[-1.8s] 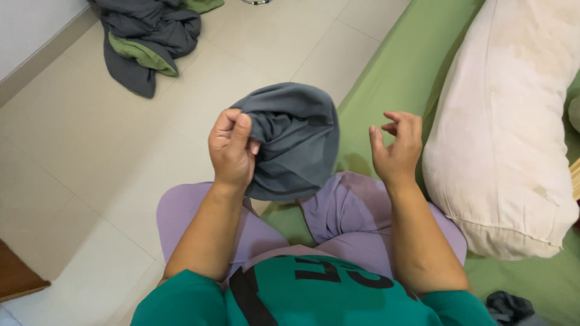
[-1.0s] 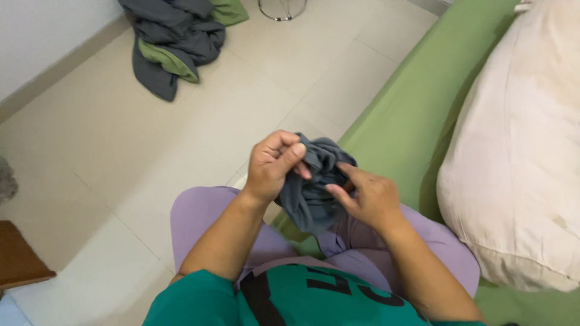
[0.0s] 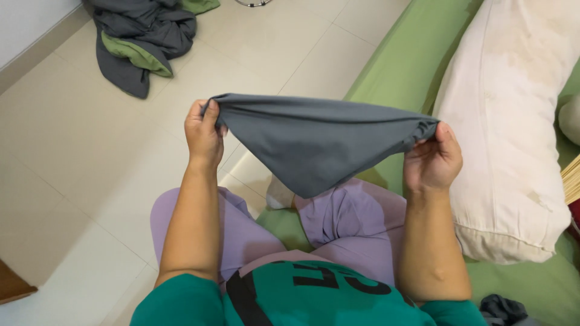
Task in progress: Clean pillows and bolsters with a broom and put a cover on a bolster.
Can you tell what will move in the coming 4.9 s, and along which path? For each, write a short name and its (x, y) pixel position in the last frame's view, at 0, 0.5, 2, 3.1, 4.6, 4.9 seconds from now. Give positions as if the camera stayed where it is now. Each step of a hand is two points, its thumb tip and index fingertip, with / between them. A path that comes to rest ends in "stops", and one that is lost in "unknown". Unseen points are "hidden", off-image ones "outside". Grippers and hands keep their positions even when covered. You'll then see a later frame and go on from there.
gray bolster cover: (317, 140) (330, 147) (311, 133) (318, 147) (321, 129) (299, 146)
left hand: (211, 100)/(216, 102) (323, 163)/(321, 142) (272, 112)/(266, 118) (257, 125)/(254, 120) (311, 148)/(306, 131) (283, 121)/(278, 121)
right hand: (447, 125)/(434, 130) (354, 151)/(341, 150) (372, 135)/(368, 130) (404, 125)/(399, 124) (344, 148)/(342, 148) (354, 154)/(351, 151)

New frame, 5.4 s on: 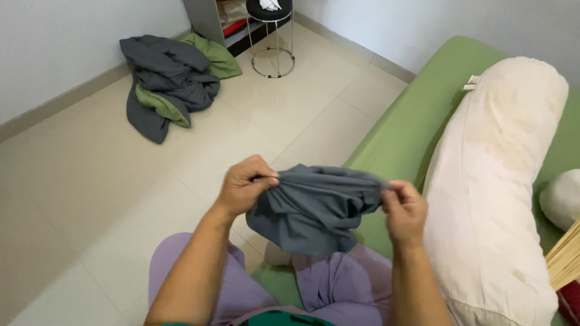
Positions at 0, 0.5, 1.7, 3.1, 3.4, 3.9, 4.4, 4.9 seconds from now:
gray bolster cover: (315, 206) (327, 202) (333, 183) (298, 171) (323, 138) (357, 205) (362, 207) (350, 200)
straw stick broom: (564, 254) (564, 254) (564, 254) (564, 254) (564, 254) outside outside (548, 203)
white bolster: (562, 199) (562, 199) (562, 199) (562, 199) (562, 199) (562, 199) (562, 199) outside
left hand: (275, 181)/(272, 179) (328, 163)/(332, 147) (335, 164)/(340, 146) (260, 178)/(270, 177) (272, 140)/(274, 117) (311, 194)/(315, 194) (326, 180)/(332, 180) (317, 161)/(324, 165)
right hand: (385, 190)/(385, 186) (357, 159)/(361, 143) (363, 161)/(357, 155) (385, 190)/(376, 188) (415, 167)/(405, 146) (512, 228)/(536, 219) (530, 288)/(556, 290) outside

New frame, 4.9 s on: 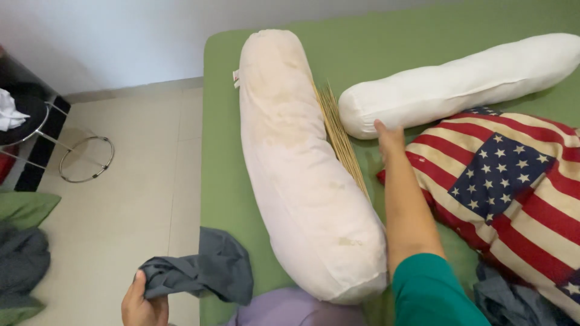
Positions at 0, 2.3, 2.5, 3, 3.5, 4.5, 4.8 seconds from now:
gray bolster cover: (207, 269) outside outside outside (168, 285) (176, 303) (165, 302)
white bolster: (462, 86) outside outside outside outside stops
left hand: (137, 273)/(152, 265) outside/(109, 324) outside/(118, 324) (156, 308)/(172, 297) (156, 299)/(163, 285) (183, 320)/(200, 305) (185, 320)/(175, 294)
right hand: (374, 123)/(402, 124) (358, 245)/(360, 229) (322, 258)/(326, 218) outside/(341, 304) (192, 286)/(171, 265) (218, 236)/(214, 235) (215, 256)/(215, 238)

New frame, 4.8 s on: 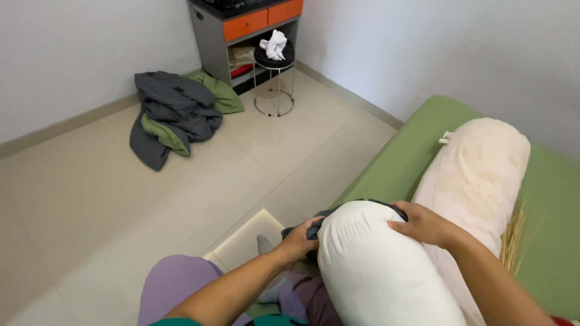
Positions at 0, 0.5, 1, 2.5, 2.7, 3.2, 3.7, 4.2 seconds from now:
gray bolster cover: (322, 220) (310, 245) (341, 206) (355, 226) (357, 232) (365, 235) (355, 238) (351, 214)
white bolster: (381, 276) (381, 276) (381, 276) (381, 276) (381, 276) (381, 276) (410, 304) (414, 271)
left hand: (327, 243)/(323, 223) (322, 237)/(327, 241) (320, 205)/(330, 202) (325, 262)/(327, 248) (331, 290)/(325, 279) (355, 285)/(350, 272) (333, 304)/(330, 292) (344, 266)/(342, 248)
right hand: (387, 224)/(387, 213) (381, 218)/(376, 220) (379, 203)/(378, 211) (420, 235)/(420, 235) (424, 234)/(422, 232) (425, 239)/(422, 236) (431, 272)/(416, 284) (367, 245)/(374, 221)

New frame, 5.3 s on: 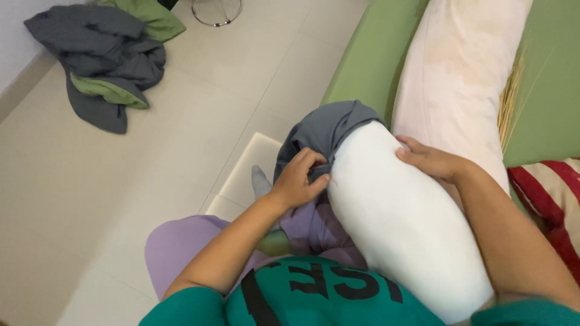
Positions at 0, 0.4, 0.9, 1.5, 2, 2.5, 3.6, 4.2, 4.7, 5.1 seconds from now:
gray bolster cover: (324, 129) (347, 123) (313, 106) (278, 123) (302, 117) (318, 132) (305, 127) (298, 157) (299, 154) (304, 147)
white bolster: (403, 217) (401, 232) (366, 217) (361, 219) (372, 212) (378, 213) (383, 220) (361, 237) (356, 232) (356, 226)
left hand: (330, 179)/(325, 164) (326, 145)/(334, 121) (323, 134)/(320, 133) (322, 126)/(325, 121) (330, 151)/(331, 137) (318, 178)/(315, 172) (325, 178)/(314, 173) (285, 120)/(278, 121) (313, 138)/(310, 136) (274, 152)/(271, 145)
right hand: (394, 153)/(392, 140) (385, 195)/(395, 164) (337, 168)/(353, 128) (327, 168)/(345, 147) (358, 134)/(361, 122) (374, 128)/(382, 112) (349, 149)/(329, 114) (329, 180)/(325, 176) (335, 164)/(324, 153) (335, 163)/(328, 156)

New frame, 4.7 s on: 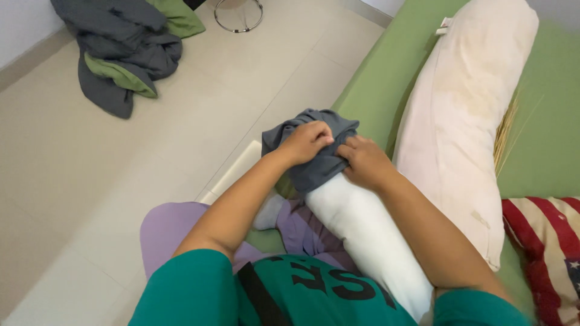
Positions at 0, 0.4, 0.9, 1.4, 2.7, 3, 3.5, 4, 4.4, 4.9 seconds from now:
gray bolster cover: (313, 154) (317, 148) (316, 143) (475, 80) (388, 97) (391, 110) (381, 117) (385, 93) (379, 98) (347, 126)
white bolster: (367, 235) (365, 230) (373, 219) (458, 216) (422, 201) (410, 201) (404, 201) (404, 194) (406, 198) (399, 204)
left hand: (329, 140)/(326, 138) (284, 150)/(282, 143) (283, 144)/(288, 144) (387, 77)/(388, 72) (403, 152)/(407, 143) (402, 106)/(399, 101) (390, 78)/(384, 79) (333, 79)/(330, 87) (341, 84)/(344, 77) (323, 158)/(321, 157)
right hand: (348, 168)/(339, 156) (349, 167)/(343, 159) (359, 154)/(358, 131) (522, 137)/(579, 93) (439, 119)/(445, 84) (422, 128)/(429, 114) (412, 129)/(423, 112) (428, 117)/(431, 98) (423, 118)/(422, 97) (402, 132)/(398, 125)

